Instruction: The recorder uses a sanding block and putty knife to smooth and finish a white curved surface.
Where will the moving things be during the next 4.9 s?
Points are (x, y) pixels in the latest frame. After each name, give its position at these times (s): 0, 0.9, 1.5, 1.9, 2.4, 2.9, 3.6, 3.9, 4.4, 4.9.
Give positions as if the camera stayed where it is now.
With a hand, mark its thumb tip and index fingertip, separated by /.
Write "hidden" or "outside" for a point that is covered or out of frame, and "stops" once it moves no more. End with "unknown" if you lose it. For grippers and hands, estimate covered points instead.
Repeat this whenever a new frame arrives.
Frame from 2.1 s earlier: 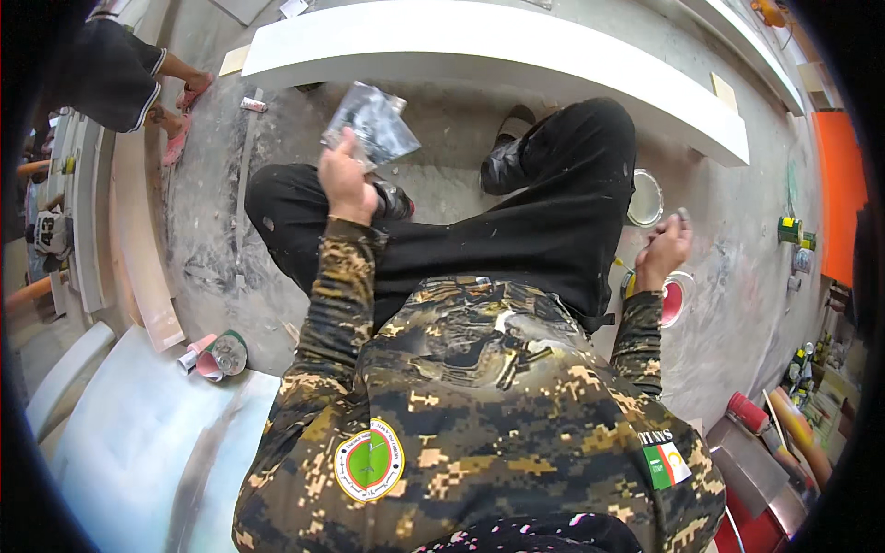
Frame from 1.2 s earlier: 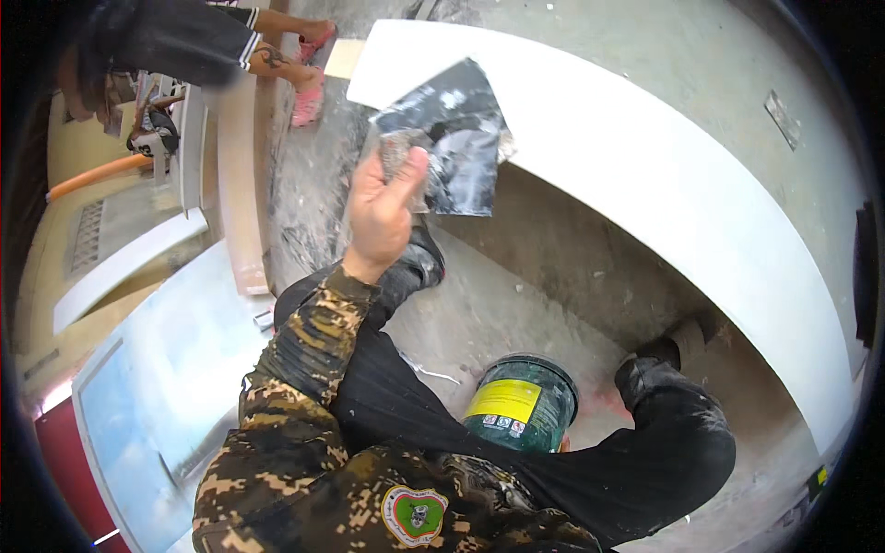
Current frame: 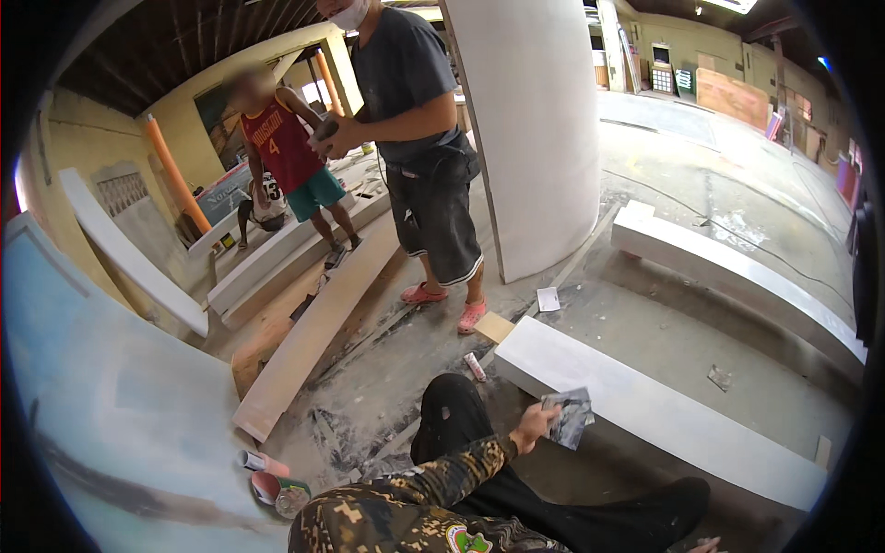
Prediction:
metal putty scraper with shiny blade: (567, 418) (574, 420) (575, 417) (593, 417) (590, 417) (591, 418) (594, 426) (621, 388) (683, 370) (663, 372)
metal putty scraper with dark blade: (573, 409) (607, 425) (586, 433) (601, 433) (599, 434) (600, 434) (602, 440) (632, 405) (683, 399) (668, 398)
left hand: (561, 404)/(569, 406) (561, 414)/(570, 415) (560, 411)/(569, 417) (548, 418)/(540, 405) (558, 412)/(553, 408) (559, 407)/(562, 411) (569, 423)/(563, 430) (555, 435)/(551, 438) (588, 448)/(585, 418) (462, 356)/(446, 345)
right hand: (727, 506)/(733, 504) (608, 427)/(614, 421) (595, 429)/(587, 433) (610, 427)/(601, 430) (608, 427)/(599, 433) (608, 427)/(600, 436) (613, 431)/(607, 445) (646, 402)/(640, 415) (697, 392)/(691, 391) (687, 390)/(680, 388)

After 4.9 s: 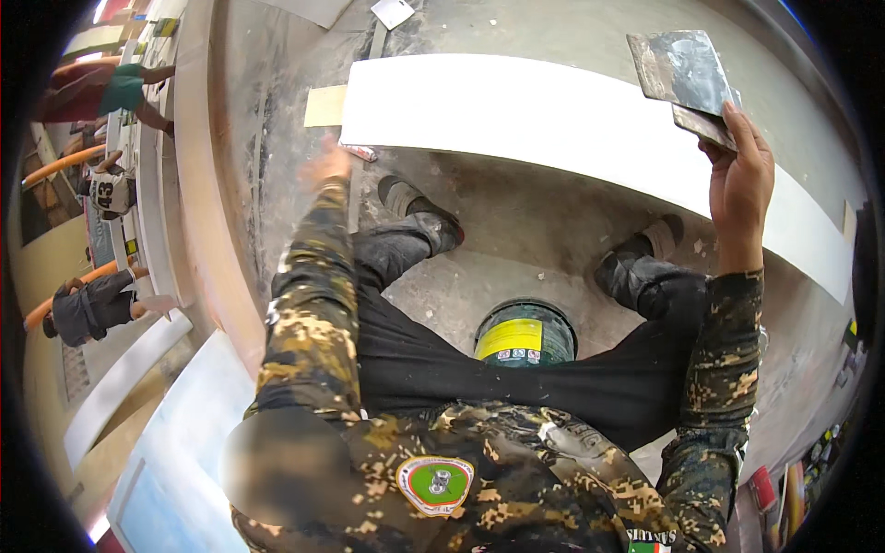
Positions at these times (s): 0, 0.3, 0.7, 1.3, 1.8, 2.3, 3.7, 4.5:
metal putty scraper with shiny blade: (682, 69) (678, 83) (665, 86) (604, 130) (499, 197) (496, 225) (487, 239) (476, 216)
metal putty scraper with dark blade: (707, 122) (707, 132) (696, 133) (634, 161) (633, 232) (749, 369) (687, 357) (712, 379)
left hand: (356, 137)/(333, 137) (474, 103)/(436, 83) (425, 103)/(396, 91) (542, 136)/(551, 148) (485, 201)/(485, 185) (477, 215)/(488, 210) (475, 225)/(482, 221) (463, 205)/(472, 206)
right hand: (741, 114)/(723, 105) (723, 111)/(709, 105) (718, 116)/(703, 113) (643, 156)/(637, 169) (638, 259)/(639, 219) (747, 382)/(753, 379) (701, 361)/(700, 351) (713, 391)/(717, 380)

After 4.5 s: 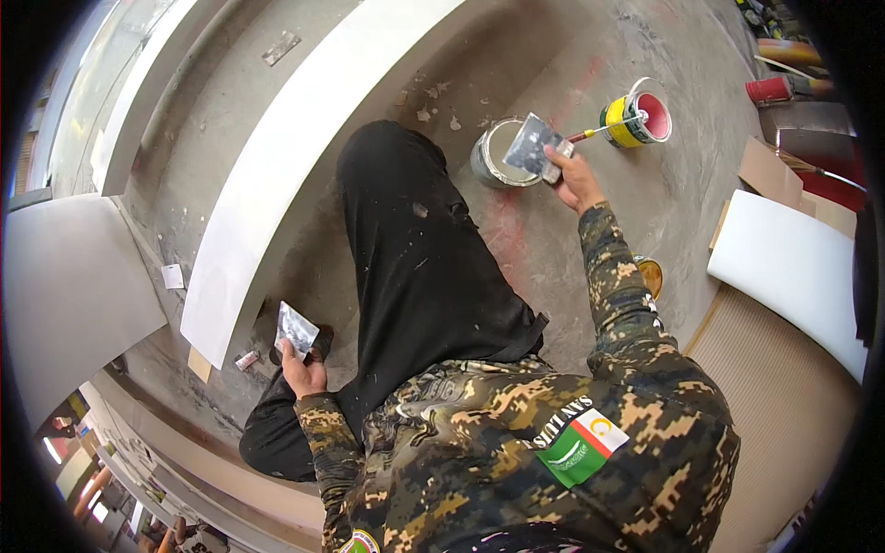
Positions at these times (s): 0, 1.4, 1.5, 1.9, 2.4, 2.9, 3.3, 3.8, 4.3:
metal putty scraper with shiny blade: (296, 330) (423, 134) (434, 132) (478, 137) (477, 126) (300, 156) (203, 278) (156, 350) hidden
metal putty scraper with dark blade: (536, 148) (525, 144) (527, 147) (513, 164) (517, 157) (527, 172) (291, 154) (223, 306) (222, 300)
left hand: (282, 338)/(289, 329) (396, 127)/(402, 117) (421, 115)/(426, 106) (466, 127)/(476, 121) (459, 122)/(461, 106) (264, 171)/(285, 145) (185, 291)/(186, 272) (149, 369)/(141, 366) (152, 428)/(145, 424)
right hand: (549, 150)/(542, 141) (533, 158)/(527, 140) (531, 158)/(524, 139) (510, 194)/(491, 163) (516, 174)/(506, 147) (532, 179)/(531, 159) (311, 152)/(268, 147) (223, 292)/(218, 311) (230, 287)/(230, 305)

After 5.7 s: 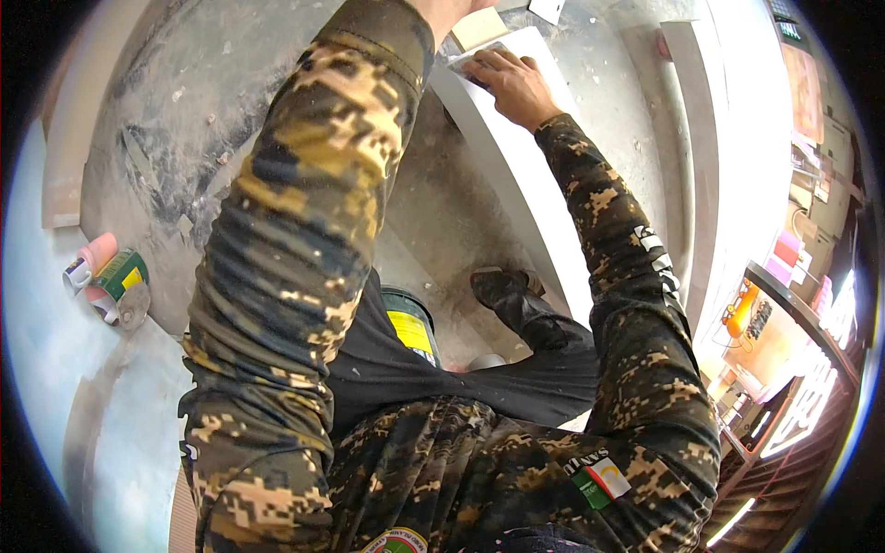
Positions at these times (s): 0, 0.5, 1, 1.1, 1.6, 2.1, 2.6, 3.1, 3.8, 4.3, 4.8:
metal putty scraper with dark blade: (474, 65) (470, 66) (496, 124) (499, 85) (487, 81) (500, 68) (502, 51) (506, 48) (527, 67) (520, 48) (520, 56)
right hand: (500, 80)/(465, 64) (495, 74)/(463, 61) (517, 133)/(490, 124) (514, 104)/(491, 87) (517, 92)/(485, 76) (522, 78)/(499, 67) (526, 68)/(496, 45) (531, 59)/(504, 40) (547, 83)/(518, 70) (541, 58)/(516, 36) (541, 65)/(518, 47)

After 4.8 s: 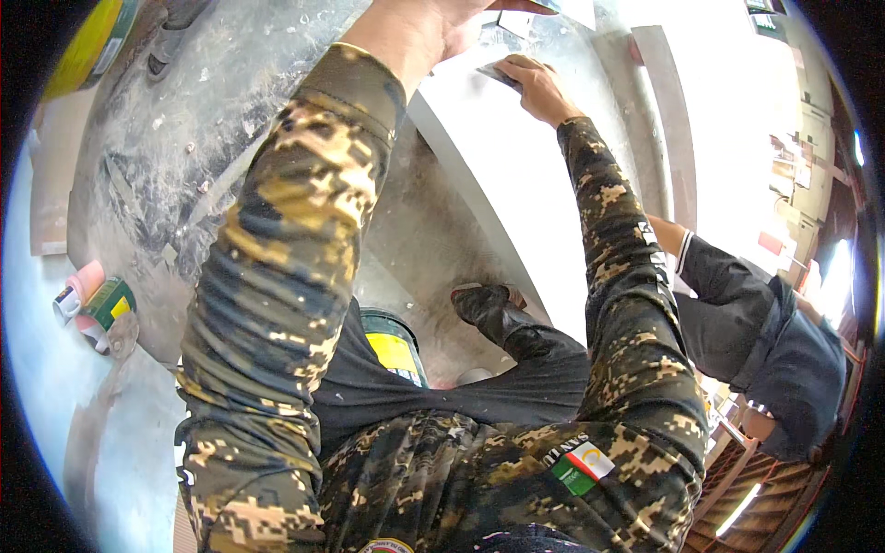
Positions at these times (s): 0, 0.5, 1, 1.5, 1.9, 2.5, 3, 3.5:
metal putty scraper with dark blade: (499, 72) (499, 85) (481, 83) (463, 74) (514, 209) (491, 186) (444, 83) (526, 230)
right hand: (520, 81)/(496, 63) (520, 89)/(499, 81) (505, 89)/(481, 77) (494, 76)/(468, 66) (534, 215)/(519, 205) (497, 200)/(483, 184) (465, 92)/(447, 88) (543, 227)/(523, 219)

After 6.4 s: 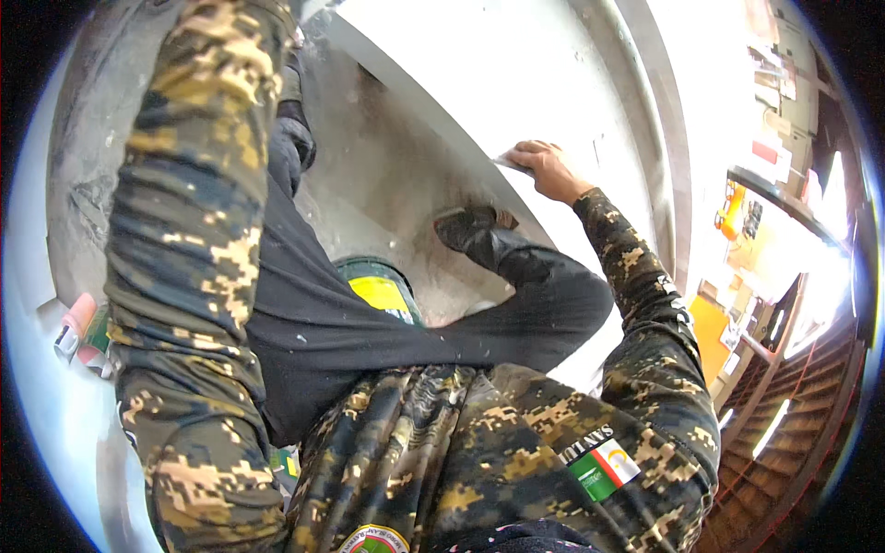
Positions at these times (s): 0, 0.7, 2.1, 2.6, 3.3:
metal putty scraper with dark blade: (512, 162) (444, 4) (511, 90) (525, 105) (580, 69)
right hand: (523, 160)/(508, 152) (466, 11)/outside (529, 100)/(509, 86) (535, 122)/(518, 102) (575, 81)/(571, 38)

